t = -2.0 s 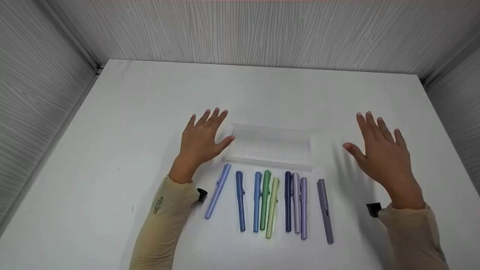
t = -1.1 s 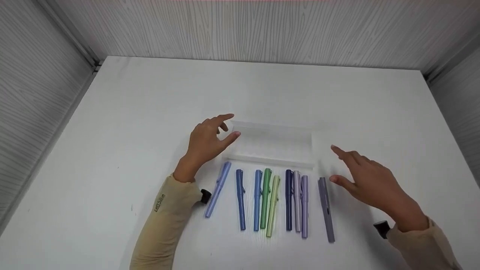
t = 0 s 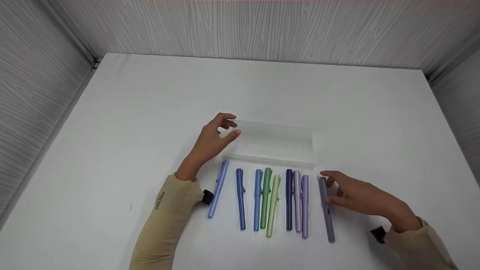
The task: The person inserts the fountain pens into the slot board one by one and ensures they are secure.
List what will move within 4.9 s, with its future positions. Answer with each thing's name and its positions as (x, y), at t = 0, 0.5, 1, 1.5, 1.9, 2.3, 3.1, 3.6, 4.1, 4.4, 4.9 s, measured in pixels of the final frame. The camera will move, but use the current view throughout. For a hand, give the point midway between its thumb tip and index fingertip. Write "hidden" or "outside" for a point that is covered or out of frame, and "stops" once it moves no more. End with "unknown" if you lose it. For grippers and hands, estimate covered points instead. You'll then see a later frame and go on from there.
dark purple fountain pen: (326, 209) (325, 209) (325, 209) (324, 209) (324, 209) (326, 209) (325, 207) (327, 201) (337, 187) (344, 177) (354, 156)
right hand: (320, 184) (317, 184) (318, 184) (319, 186) (319, 185) (319, 186) (318, 183) (320, 179) (335, 165) (346, 156) (360, 138)

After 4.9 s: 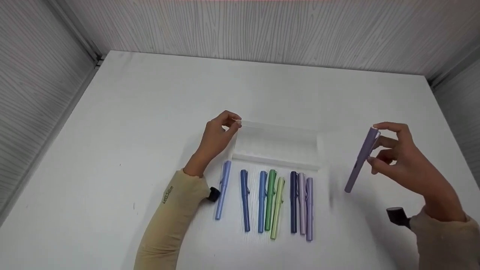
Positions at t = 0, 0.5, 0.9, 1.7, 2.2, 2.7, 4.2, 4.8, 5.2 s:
dark purple fountain pen: (361, 160) (357, 144) (348, 137) (333, 136) (328, 136) (324, 136) stops
right hand: (367, 141) (364, 127) (356, 121) (339, 120) (333, 121) (327, 121) (322, 123) (320, 132) (316, 144)

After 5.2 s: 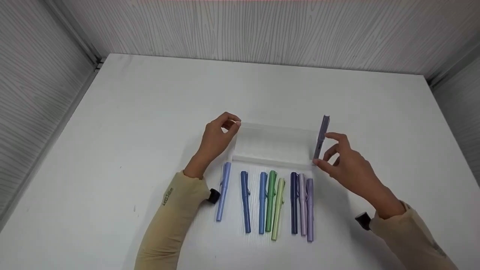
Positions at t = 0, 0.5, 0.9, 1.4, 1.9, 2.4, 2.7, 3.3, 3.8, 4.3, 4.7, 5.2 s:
lavender fountain pen: (310, 210) (310, 210) (310, 210) (310, 210) (310, 210) (310, 210) (309, 209) (311, 210) (313, 211) (317, 208) (322, 201) (328, 184)
right hand: (315, 145) (309, 162) (306, 170) (305, 178) (303, 184) (303, 185) (302, 186) (303, 188) (303, 188) (308, 185) (314, 176) (324, 161)

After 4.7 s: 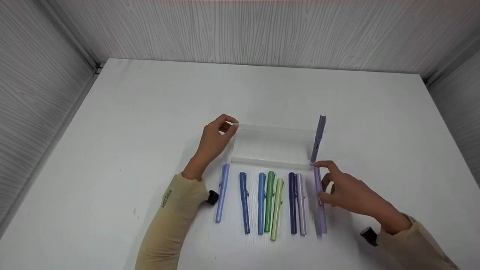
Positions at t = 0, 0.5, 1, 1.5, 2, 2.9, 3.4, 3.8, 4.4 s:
lavender fountain pen: (320, 200) (326, 183) (327, 166) (327, 153) (327, 144) (321, 137) (317, 138) (315, 139) (312, 141)
right hand: (313, 176) (321, 160) (327, 147) (329, 135) (330, 127) (325, 123) (320, 125) (318, 127) (313, 131)

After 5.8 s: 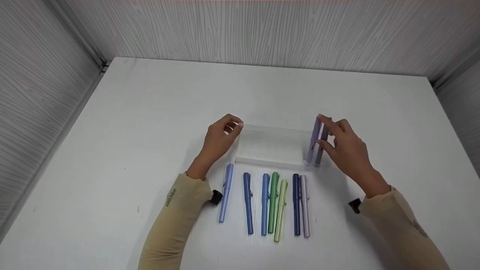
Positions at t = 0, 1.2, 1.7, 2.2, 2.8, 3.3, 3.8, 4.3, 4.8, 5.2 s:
right hand: (315, 127) (312, 150) (307, 158) (305, 169) (305, 179) (303, 183) (302, 185) (301, 184) (302, 184) (306, 185)

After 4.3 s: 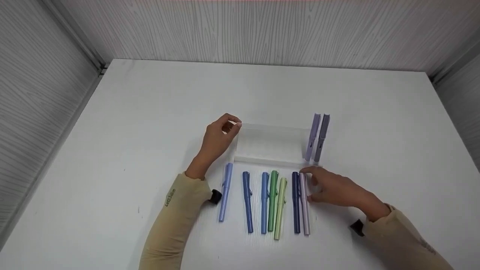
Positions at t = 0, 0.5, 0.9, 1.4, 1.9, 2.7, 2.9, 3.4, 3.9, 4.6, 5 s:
pale pink fountain pen: (305, 203) (307, 204) (312, 205) (316, 198) (317, 188) (321, 163) (321, 158) (326, 143) (324, 137) (317, 136) (312, 137)
right hand: (301, 182) (302, 182) (306, 183) (311, 176) (313, 165) (323, 142) (327, 138) (334, 127) (333, 121) (324, 121) (318, 123)

